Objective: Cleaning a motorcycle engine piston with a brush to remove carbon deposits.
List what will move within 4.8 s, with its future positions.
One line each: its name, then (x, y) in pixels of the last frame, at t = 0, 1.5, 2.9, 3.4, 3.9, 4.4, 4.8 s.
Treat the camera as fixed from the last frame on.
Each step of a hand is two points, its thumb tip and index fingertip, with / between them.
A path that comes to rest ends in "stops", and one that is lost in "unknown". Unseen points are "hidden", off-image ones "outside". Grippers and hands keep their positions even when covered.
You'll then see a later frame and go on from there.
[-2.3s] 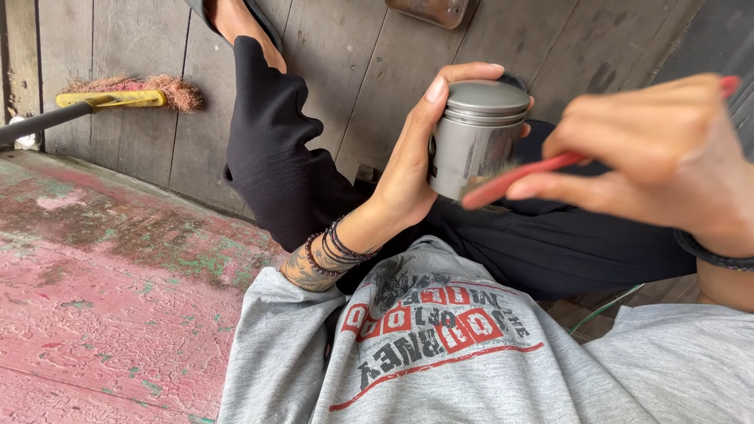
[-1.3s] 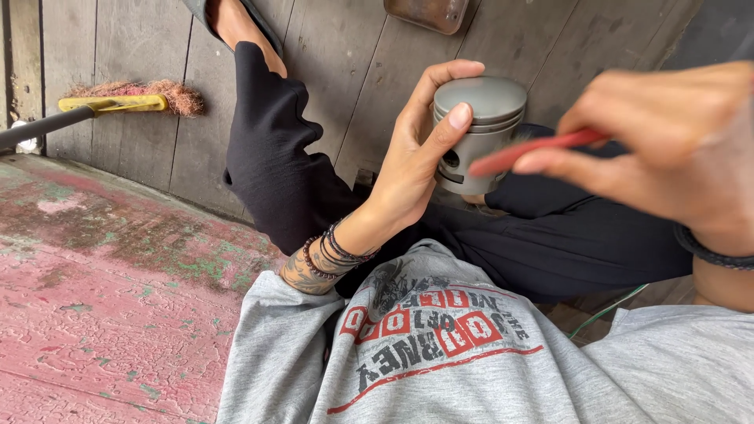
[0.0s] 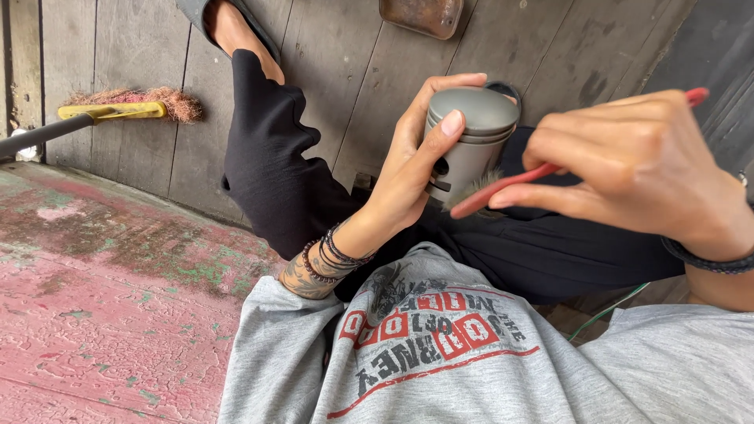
red-handled wire brush: (563, 163) (562, 163) (598, 112) (597, 113) (588, 124) (587, 128) (593, 120)
right hand: (503, 194)/(551, 171) (504, 188)/(555, 170) (520, 141)/(581, 119) (510, 143)/(581, 125) (490, 170)/(559, 150) (493, 171)/(556, 150) (501, 157)/(566, 134)

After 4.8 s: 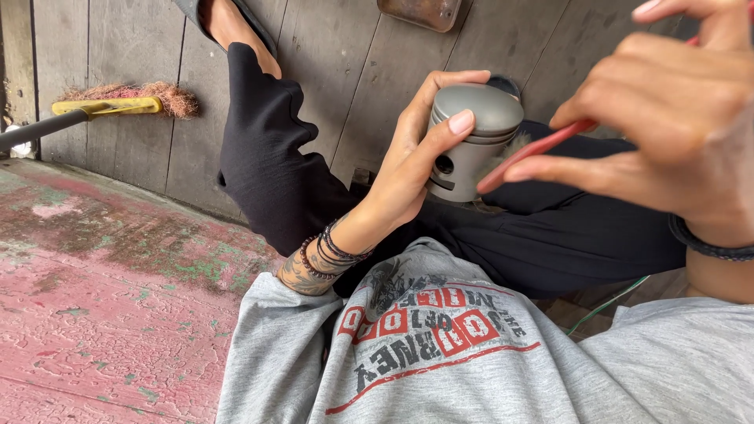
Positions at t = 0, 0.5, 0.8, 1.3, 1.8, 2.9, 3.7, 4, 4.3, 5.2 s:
red-handled wire brush: (596, 117) (586, 123) (595, 115) (576, 124) (601, 107) (592, 112) (596, 111) (593, 115) (561, 137) (586, 124)
right hand: (503, 154)/(569, 132) (483, 170)/(549, 149) (501, 151)/(569, 129) (486, 177)/(544, 150) (520, 145)/(576, 116) (508, 150)/(560, 121) (511, 146)/(566, 117) (497, 160)/(552, 127) (472, 190)/(521, 155) (486, 164)/(545, 139)

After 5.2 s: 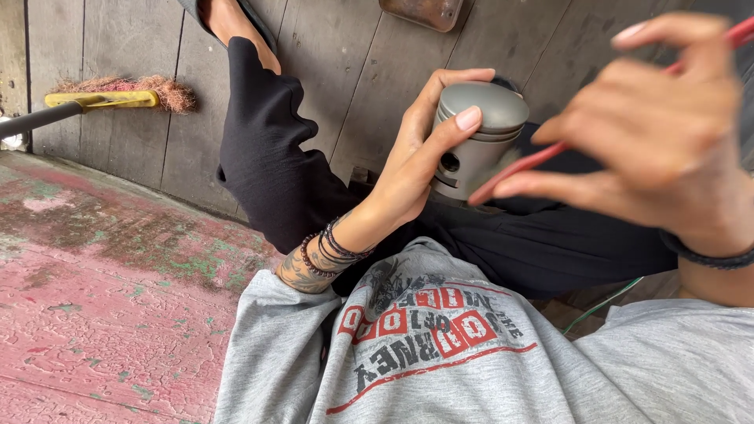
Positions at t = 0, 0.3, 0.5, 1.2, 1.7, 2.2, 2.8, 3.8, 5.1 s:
red-handled wire brush: (594, 127) (569, 144) (599, 117) (591, 121) (607, 106) (596, 115) (581, 130) (595, 114) (574, 135)
right hand: (492, 165)/(552, 141) (475, 190)/(528, 162) (507, 148)/(571, 122) (488, 160)/(548, 136) (527, 133)/(582, 103) (508, 148)/(567, 119) (482, 175)/(536, 148) (496, 152)/(555, 119) (485, 181)/(534, 154)

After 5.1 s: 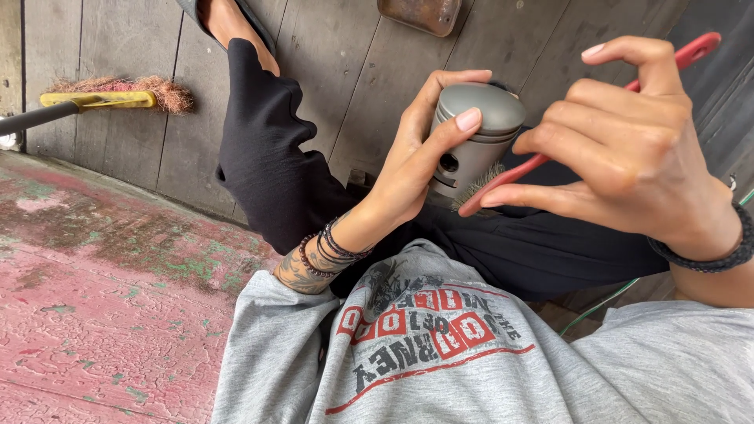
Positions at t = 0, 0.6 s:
red-handled wire brush: (573, 138) (598, 113)
right hand: (485, 182)/(533, 156) (512, 150)/(568, 117)

